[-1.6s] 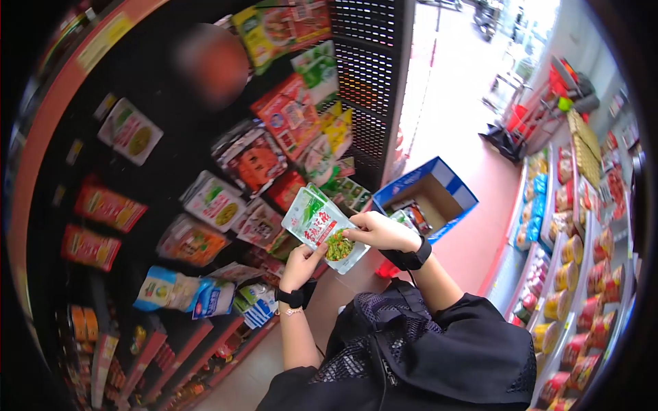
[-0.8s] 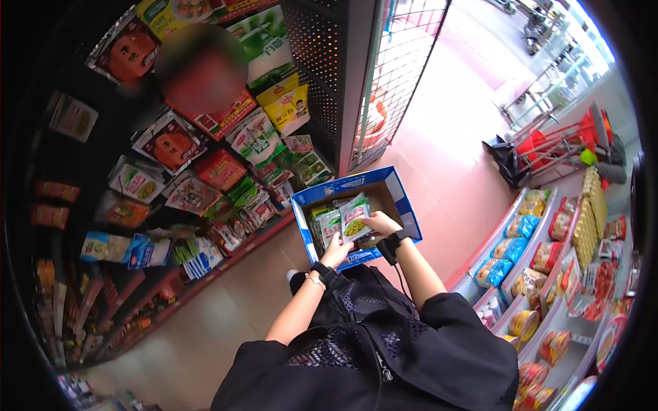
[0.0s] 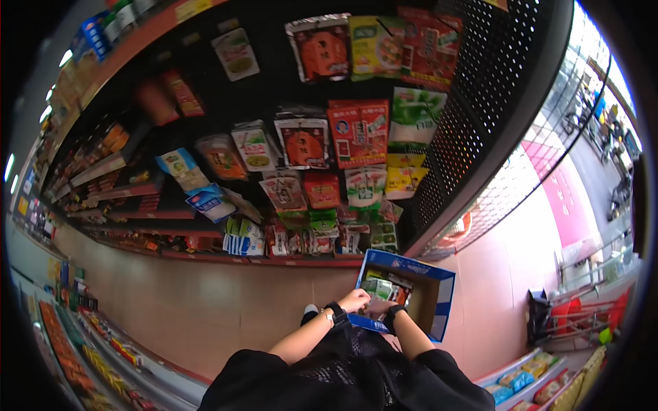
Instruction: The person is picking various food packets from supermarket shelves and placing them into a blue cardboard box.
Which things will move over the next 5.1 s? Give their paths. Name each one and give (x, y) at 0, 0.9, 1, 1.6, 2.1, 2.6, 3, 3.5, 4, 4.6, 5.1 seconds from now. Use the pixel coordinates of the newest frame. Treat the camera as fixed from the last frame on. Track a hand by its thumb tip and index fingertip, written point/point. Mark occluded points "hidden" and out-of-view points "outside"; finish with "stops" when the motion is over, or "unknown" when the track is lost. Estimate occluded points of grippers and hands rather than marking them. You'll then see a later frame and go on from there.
red and yellow pickled mustard packet: (183, 92) (183, 92) (183, 92) (183, 92) (183, 92) (183, 92) (184, 91) (173, 105) (165, 114) (160, 121) (167, 134)
left hand: (370, 296)/(370, 297) (333, 304)/(335, 305) (319, 300)/(323, 303) (243, 280)/(247, 282) (181, 243)/(183, 242) (163, 128)/(163, 119) (170, 108)/(169, 101) (149, 118)/(153, 113) (138, 129)/(144, 120) (131, 136)/(137, 125) (146, 142)/(150, 131)
right hand: (366, 313)/(364, 311) (350, 326)/(354, 317) (348, 325)/(356, 315) (330, 301)/(336, 297) (218, 201)/(217, 194) (189, 124)/(184, 108) (180, 118)/(182, 92) (167, 122)/(169, 108) (153, 135)/(161, 121) (149, 143)/(154, 128) (154, 145)/(159, 138)

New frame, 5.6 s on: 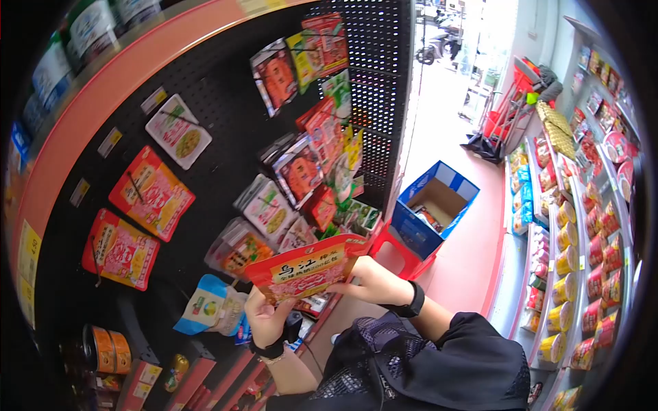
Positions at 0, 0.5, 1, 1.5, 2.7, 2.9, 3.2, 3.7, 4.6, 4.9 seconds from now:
red and yellow pickled mustard packet: (306, 271) (470, 233) (507, 220) (474, 215) (448, 197) (444, 202) (442, 216) hidden hidden hidden
left hand: (294, 296)/(284, 281) (465, 255)/(463, 245) (500, 232)/(496, 228) (461, 229)/(459, 227) (451, 209)/(445, 210) (454, 211)/(450, 212) (455, 216)/(451, 217) (456, 220)/(451, 221) (376, 330)/(376, 328) (363, 349)/(363, 346)
right hand: (335, 287)/(325, 271) (483, 254)/(477, 245) (512, 243)/(507, 240) (479, 228)/(477, 227) (450, 193)/(449, 195) (449, 198)/(447, 201) (448, 219)/(444, 220) (455, 223)/(450, 222) (405, 297)/(402, 298) (373, 299)/(362, 298)

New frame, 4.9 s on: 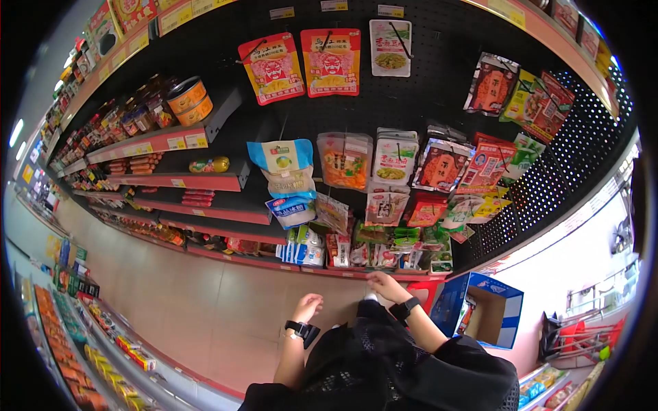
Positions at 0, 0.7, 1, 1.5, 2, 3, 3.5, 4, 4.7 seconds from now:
clear packet of orange vegetables: (344, 162) (344, 162) (346, 162) (345, 182) (343, 187) (341, 199) (343, 216) (403, 259) (500, 311)
left hand: (318, 294)/(320, 294) (343, 164)/(320, 152) (341, 167)/(325, 155) (335, 176)/(330, 170) (331, 178)/(330, 171) (336, 173)/(339, 176) (344, 205)/(347, 204) (411, 252)/(411, 249) (509, 304)/(512, 301)
right hand: (370, 278)/(367, 268) (370, 180)/(378, 152) (365, 179)/(375, 154) (368, 176)/(372, 175) (365, 181)/(368, 179) (362, 191)/(373, 180) (352, 211)/(356, 206) (420, 259)/(423, 255) (522, 313)/(525, 310)

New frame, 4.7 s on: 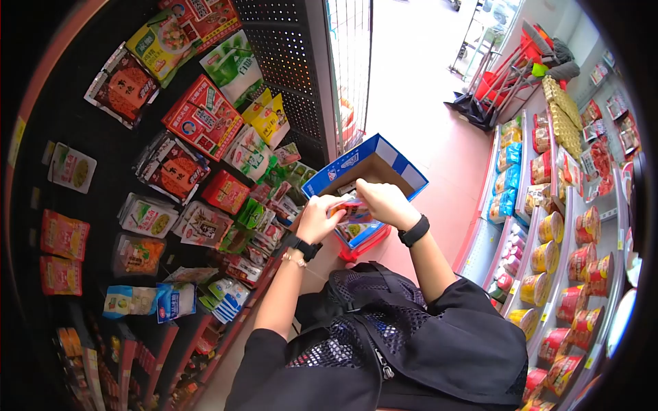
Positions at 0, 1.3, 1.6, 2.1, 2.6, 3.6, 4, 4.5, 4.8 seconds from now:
clear packet of orange vegetables: (139, 256) (139, 256) (139, 256) (139, 256) (139, 256) (139, 256) (139, 256) (151, 275) (154, 284)
left hand: (340, 206)/(342, 198) (338, 244)/(329, 228) (315, 260)/(309, 253) (286, 267)/(285, 263) (180, 295)/(181, 291) (148, 289)/(136, 289) (147, 283)/(138, 283) (149, 293)/(150, 289) (151, 304)/(152, 299)
right hand: (368, 195)/(366, 190) (346, 209)/(350, 209) (351, 231)/(356, 230) (333, 223)/(336, 221) (273, 222)/(268, 222) (161, 270)/(152, 260) (146, 262)/(135, 247) (146, 271)/(144, 267) (149, 284)/(147, 279)

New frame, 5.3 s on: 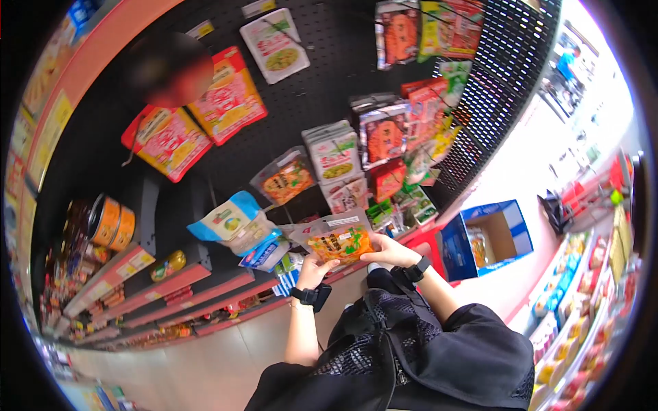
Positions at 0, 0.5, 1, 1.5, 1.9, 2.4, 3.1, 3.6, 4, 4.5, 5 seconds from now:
clear packet of orange vegetables: (335, 240) (387, 229) (484, 241) (497, 262) (492, 263) (497, 251) (482, 242) (477, 246) stops
left hand: (338, 259)/(337, 248) (391, 254)/(393, 249) (497, 258)/(497, 256) (504, 266)/(502, 270) (498, 265)/(496, 269) (499, 251)/(497, 255) (491, 249)/(488, 247) (505, 256)/(499, 256) (498, 267)/(490, 261) (492, 272)/(486, 267) (446, 311)/(444, 311)
right hand: (364, 254)/(357, 240) (413, 260)/(407, 250) (511, 261)/(503, 254) (521, 263)/(514, 267) (515, 262)/(508, 266) (515, 248)/(509, 253) (506, 242)/(507, 245) (495, 262)/(495, 264) (512, 272)/(504, 270) (502, 276)/(499, 270) (500, 279)/(505, 269)

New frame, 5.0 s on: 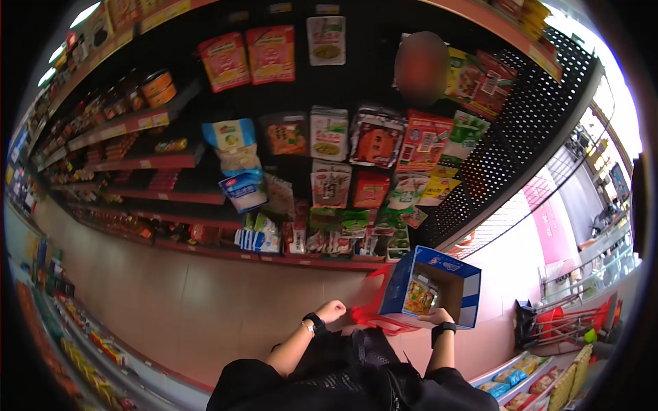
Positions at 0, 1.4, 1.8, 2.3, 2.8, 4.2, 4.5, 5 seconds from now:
green and white pickled bean packets: (329, 134) (324, 135) (320, 145) (322, 146) (324, 146) (322, 163) (330, 191) (331, 210)
left hand: (346, 307)/(346, 308) (319, 131)/(317, 127) (314, 132)/(316, 133) (313, 131)/(317, 134) (314, 126)/(318, 125) (320, 149)/(326, 146) (325, 174)/(333, 172) (331, 192)/(337, 192)
right hand: (420, 317)/(431, 314) (334, 140)/(345, 119) (335, 136)/(338, 130) (332, 133)/(333, 133) (337, 132)/(337, 135) (333, 154)/(337, 147) (329, 181)/(331, 179) (334, 201)/(336, 198)

